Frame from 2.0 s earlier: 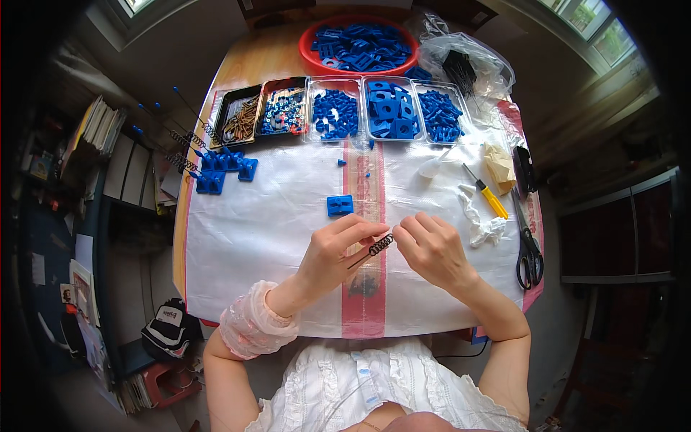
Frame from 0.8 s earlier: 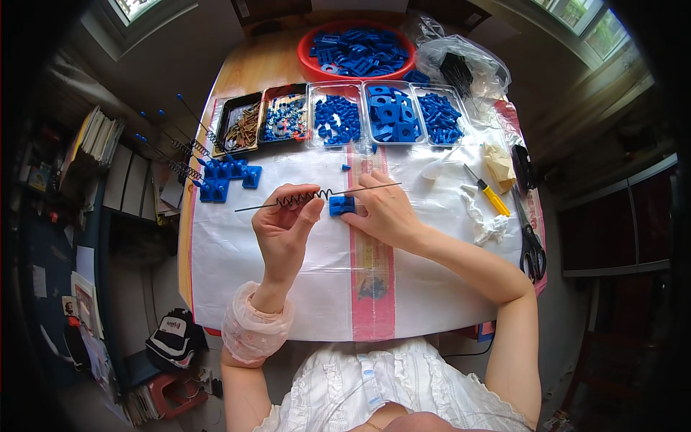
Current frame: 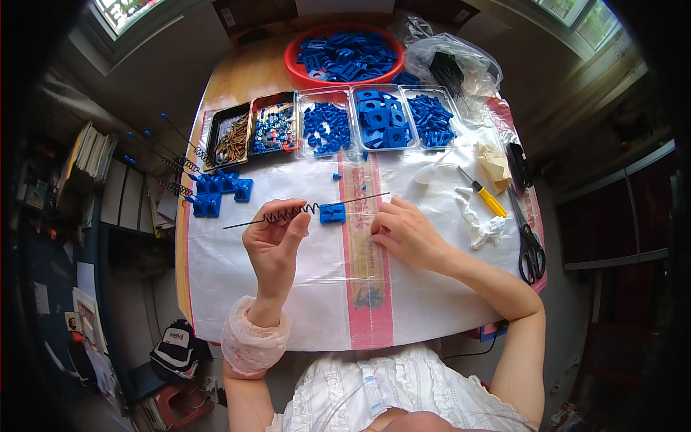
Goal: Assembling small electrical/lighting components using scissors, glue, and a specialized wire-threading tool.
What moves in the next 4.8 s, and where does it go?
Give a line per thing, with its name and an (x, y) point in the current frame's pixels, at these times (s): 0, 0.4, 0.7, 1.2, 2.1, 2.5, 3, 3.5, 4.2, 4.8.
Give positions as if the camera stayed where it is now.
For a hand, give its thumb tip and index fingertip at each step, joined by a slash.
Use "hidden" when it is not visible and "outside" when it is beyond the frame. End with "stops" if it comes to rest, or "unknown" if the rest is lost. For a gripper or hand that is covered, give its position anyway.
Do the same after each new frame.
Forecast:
black coiled wire antenna: (293, 213) (295, 214) (304, 216) (312, 210) (300, 207) (299, 207) (305, 210) stops
small white glue bottle: (425, 175) (425, 175) (425, 175) (425, 175) (467, 197) (467, 199) (473, 204) stops
tiny blue plastic cap: (374, 238) (361, 222) (351, 210) stops
left hand: (307, 216)/(302, 203) (311, 217)/(306, 204) (321, 219)/(316, 208) (328, 216)/(324, 206) (310, 207)/(311, 204) (308, 206)/(310, 205) (315, 208)/(316, 206) stops
right hand: (377, 239)/(379, 233) (355, 216)/(356, 211) (393, 225)/(396, 219) (423, 186)/(434, 167) (475, 187)/(463, 192) (471, 191)/(465, 193) (478, 197)/(477, 200) unknown

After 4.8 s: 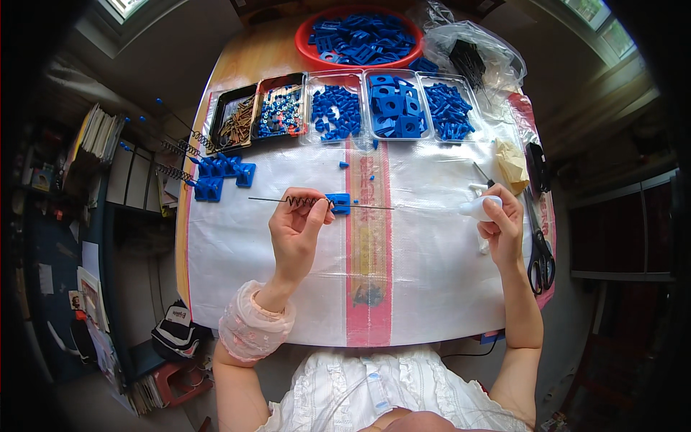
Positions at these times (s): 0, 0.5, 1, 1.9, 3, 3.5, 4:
small white glue bottle: (482, 207) (485, 217) (485, 215) (484, 214) (484, 214) (483, 213) (486, 221)
right hand: (487, 199)/(485, 205) (487, 212)/(487, 213) (488, 208)/(488, 211) (488, 208)/(488, 210) (488, 207)/(487, 210) (489, 207)/(487, 209) (487, 220)/(490, 218)

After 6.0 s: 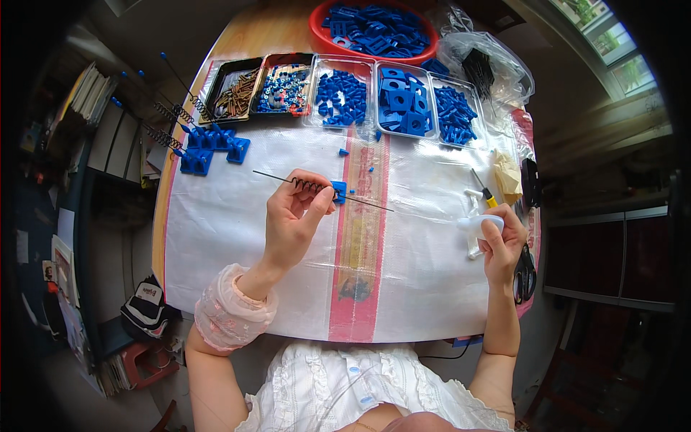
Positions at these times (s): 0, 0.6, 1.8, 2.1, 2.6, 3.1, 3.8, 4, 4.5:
black coiled wire antenna: (314, 188) hidden (350, 217) (380, 241) (374, 228) (394, 229) (478, 231) (477, 244) (457, 233)
small white glue bottle: (482, 225) (481, 225) (441, 240) (423, 243) (412, 252) (358, 249) hidden hidden hidden
right hand: (485, 220)/(483, 221) (484, 220)/(484, 222) (435, 236)/(454, 235) (430, 244)/(434, 245) (415, 245)/(407, 237) (412, 266)/(416, 265) (436, 227)/(439, 227) (435, 235)/(440, 236) (424, 229)/(428, 230)

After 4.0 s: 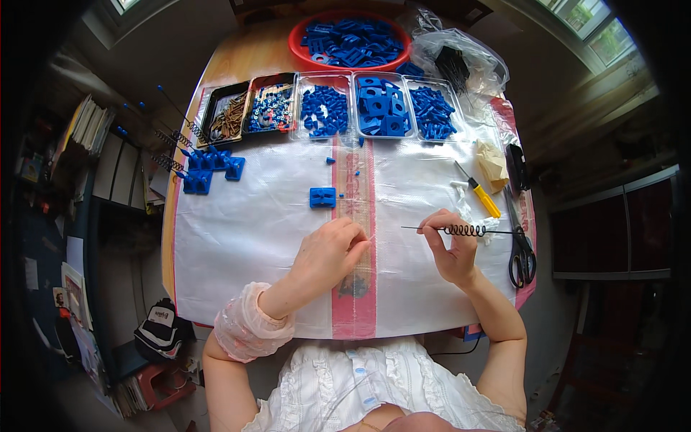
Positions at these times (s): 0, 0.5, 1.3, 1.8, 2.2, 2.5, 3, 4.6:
black coiled wire antenna: (464, 230) (445, 222) (445, 224) (437, 221) (434, 224) (441, 221) (434, 222) (442, 213)
left hand: (367, 245)/(360, 240) (366, 244)/(367, 234) (363, 248)/(386, 225) stops
right hand: (423, 227)/(427, 227) (414, 223)/(417, 223) (413, 225)/(417, 226) (407, 228)/(411, 226) (406, 228)/(410, 227) (408, 226)/(413, 226) stops

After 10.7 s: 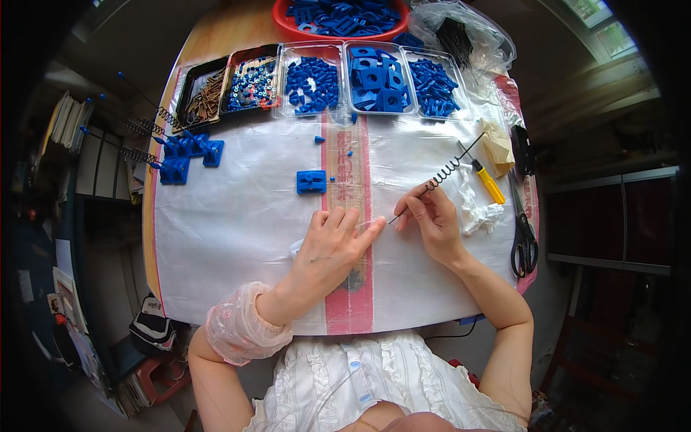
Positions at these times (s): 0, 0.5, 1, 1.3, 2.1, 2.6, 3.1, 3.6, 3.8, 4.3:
black coiled wire antenna: (442, 175) (441, 175) (434, 200) (436, 197) (438, 192) (442, 192) (442, 193) (437, 198) (435, 199) (448, 145)
left hand: (357, 238)/(384, 217) (357, 239)/(382, 218) (354, 239)/(381, 219) (351, 240)/(379, 220) (355, 239)/(383, 219) (355, 239)/(383, 219) (356, 240)/(384, 219) (355, 240)/(383, 219) (353, 241)/(381, 220) (350, 226)/(375, 196)
right hand: (409, 200)/(408, 202) (410, 198)/(409, 202) (403, 213)/(405, 213) (404, 212)/(405, 213) (405, 210)/(405, 211) (406, 210)/(407, 211) (405, 211)/(406, 211) (404, 213)/(406, 213) (404, 214)/(404, 215) (437, 181)/(437, 185)

